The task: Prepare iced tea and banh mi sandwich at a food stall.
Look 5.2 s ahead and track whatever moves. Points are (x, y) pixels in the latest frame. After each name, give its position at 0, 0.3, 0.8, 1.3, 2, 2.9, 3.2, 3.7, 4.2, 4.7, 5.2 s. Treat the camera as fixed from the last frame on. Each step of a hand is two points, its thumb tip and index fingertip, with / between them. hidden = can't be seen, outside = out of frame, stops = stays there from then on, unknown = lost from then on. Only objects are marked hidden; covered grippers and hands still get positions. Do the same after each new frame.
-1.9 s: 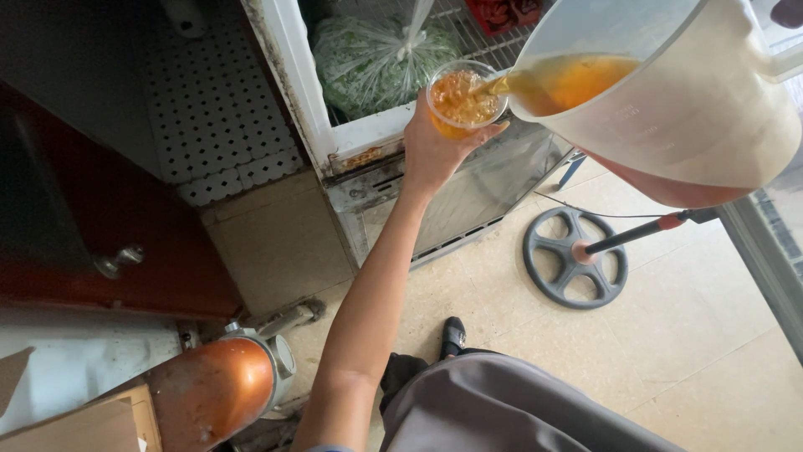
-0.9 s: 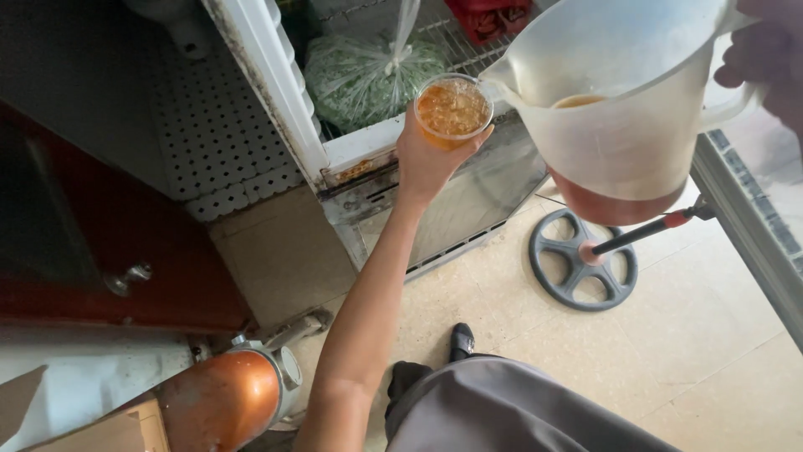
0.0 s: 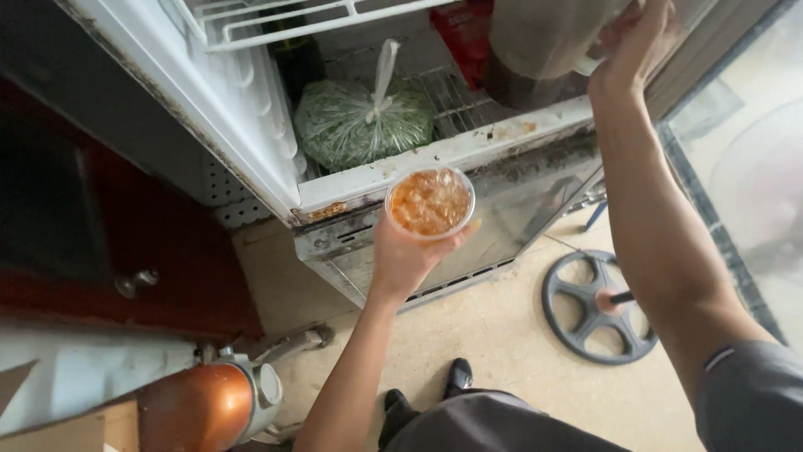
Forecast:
clear plastic cup of iced tea: (430, 205) (446, 234) (467, 289) (518, 403) outside outside outside outside outside outside outside
large translucent tea pitcher: (546, 44) (539, 63) (529, 89) hidden hidden hidden hidden hidden hidden hidden hidden
glass fridge door: (747, 176) (747, 176) (747, 176) outside hidden hidden hidden hidden hidden hidden hidden
left hand: (466, 236)/(445, 189) (480, 263)/(455, 214) (499, 325)/(471, 265) outside/(531, 384) outside outside outside outside outside outside outside
right hand: outside/(637, 21) (634, 10)/(620, 33) (621, 52)/(602, 57) outside outside outside outside outside outside outside outside

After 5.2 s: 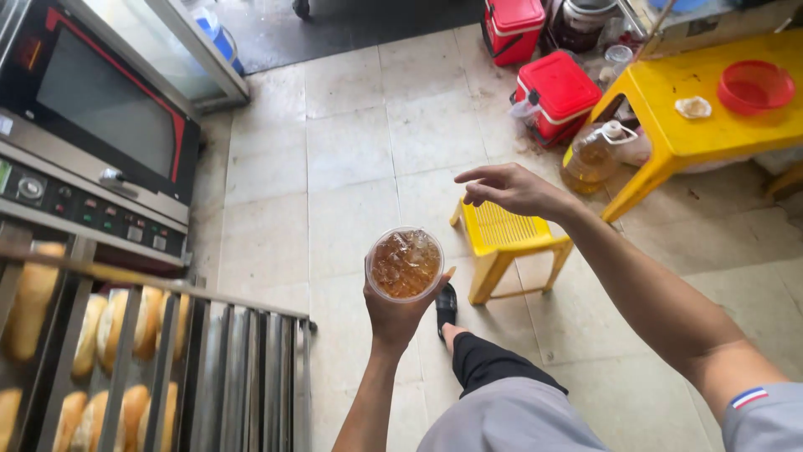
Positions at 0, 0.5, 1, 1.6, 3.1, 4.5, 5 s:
clear plastic cup of iced tea: (405, 265) outside outside outside outside outside outside
left hand: (448, 277)/(406, 245) outside outside outside outside outside outside
right hand: (473, 191)/(457, 180) outside outside outside unknown

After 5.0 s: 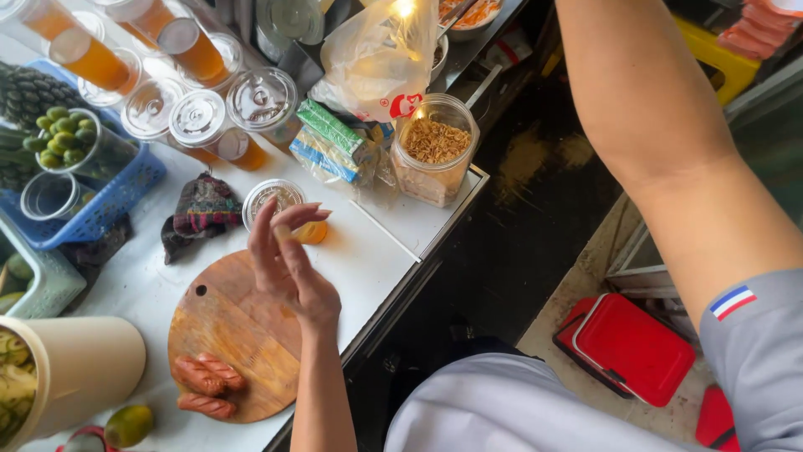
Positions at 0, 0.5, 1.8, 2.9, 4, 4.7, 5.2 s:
clear plastic cup of iced tea: (289, 216) (289, 216) (289, 216) (286, 227) (248, 332) (231, 341) (246, 315)
clear plastic cup lid: (274, 207) (274, 207) (274, 207) (277, 215) (243, 317) (219, 333) (236, 306)
clear plastic cup carrier bag: hidden (558, 84) (282, 358) (211, 367) (216, 346) (186, 328) (237, 295)
white wrapped straw: (384, 231) (384, 231) (384, 231) (384, 231) (384, 231) (375, 230) (303, 287)
left hand: (284, 231)/(269, 201) (373, 203)/(357, 175) (254, 364)/(274, 361) (145, 361)/(172, 318) (157, 340)/(180, 291) (109, 373)/(175, 344) (282, 328)/(252, 314)

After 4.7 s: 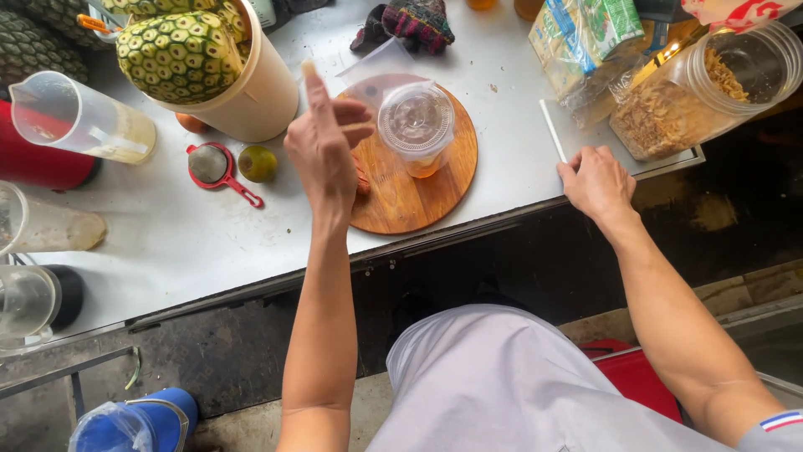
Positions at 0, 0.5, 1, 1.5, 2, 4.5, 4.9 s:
clear plastic cup of iced tea: (419, 133) (425, 125) (415, 129) (426, 137) outside hidden hidden
clear plastic cup lid: (415, 118) (425, 111) (414, 115) (426, 122) outside hidden hidden
clear plastic cup carrier bag: (395, 94) (425, 103) (423, 140) (432, 98) outside hidden hidden
white wrapped straw: (555, 136) (527, 123) (426, 152) (437, 162) hidden hidden hidden
left hand: (329, 83)/(368, 105) (449, 157)/(415, 132) (423, 163)/(424, 159) (427, 62)/(429, 63) outside unknown
right hand: (559, 170)/(577, 164) (548, 112)/(558, 112) (439, 135)/(440, 117) (460, 154)/(479, 91) (802, 209)/outside outside outside

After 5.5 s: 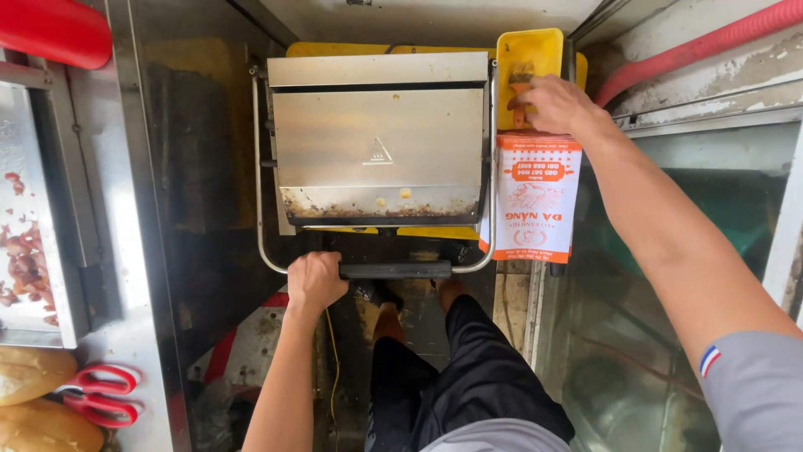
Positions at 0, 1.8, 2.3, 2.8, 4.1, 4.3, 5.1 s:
steel sandwich press lid: (379, 157) hidden (429, 87) (372, 154) (388, 141) stops
wooden-handled basting brush: (521, 90) (347, 132) (531, 137) (508, 105) hidden hidden hidden
white and orange paper sandwich bag: (533, 197) (533, 197) (533, 197) (529, 202) outside outside outside
right hand: (530, 114)/(513, 107) (334, 142)/(325, 132) (516, 134)/(520, 132) (552, 230)/(582, 226) outside outside outside

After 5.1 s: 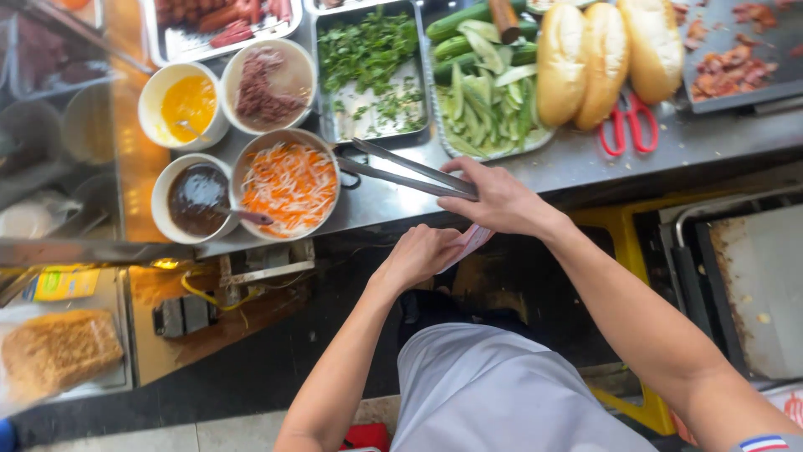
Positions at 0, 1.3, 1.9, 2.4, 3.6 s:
steel sandwich press lid: (759, 289) outside outside (784, 288) outside
toasted banh mi sandwich: hidden (753, 273) (749, 298) (679, 362) (609, 5)
white and orange paper sandwich bag: (467, 245) outside outside (613, 263) outside
metal tongs: (414, 173) (703, 302) (714, 323) (642, 431) (695, 104)
left hand: (459, 247)/(459, 243) outside outside (633, 258)/(632, 251) (658, 18)/(631, 28)
right hand: (444, 204)/(446, 168) (680, 319)/(669, 311) (689, 342)/(685, 334) outside/(634, 449) (708, 136)/(705, 122)

